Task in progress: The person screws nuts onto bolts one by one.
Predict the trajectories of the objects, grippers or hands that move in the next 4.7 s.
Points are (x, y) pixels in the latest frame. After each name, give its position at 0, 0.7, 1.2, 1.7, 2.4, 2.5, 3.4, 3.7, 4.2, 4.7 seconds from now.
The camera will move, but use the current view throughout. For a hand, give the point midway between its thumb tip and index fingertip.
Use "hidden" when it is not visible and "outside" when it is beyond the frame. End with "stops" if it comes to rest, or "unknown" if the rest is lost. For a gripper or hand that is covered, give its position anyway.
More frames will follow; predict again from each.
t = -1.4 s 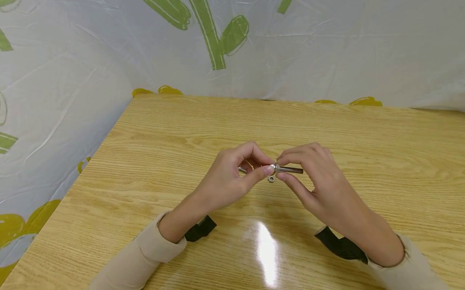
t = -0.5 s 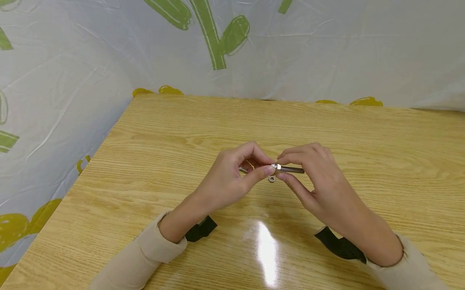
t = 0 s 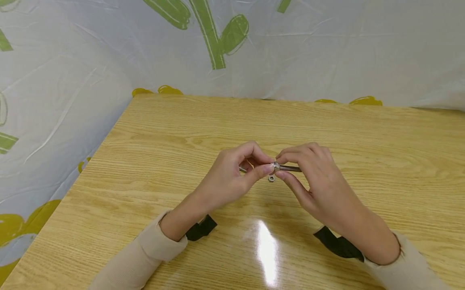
steel bolt: (286, 168) (257, 156) (256, 161) (259, 164) stops
steel hex nut: (277, 167) (258, 162) (251, 160) (251, 163) (251, 163) (251, 163) (251, 163) hidden hidden hidden
steel bolt: hidden (243, 171) (243, 171) (243, 171) (241, 179) (242, 179) (253, 169) (254, 163) (261, 159) (266, 153)
left hand: (280, 168) (263, 155) (258, 160) (255, 158) (243, 180) (242, 181) (256, 171) (258, 167) (265, 162) (269, 155)
right hand: (285, 169) (290, 156) (291, 166) (291, 170) (291, 171) (291, 170) (290, 171) (288, 172) (289, 172) (293, 176)

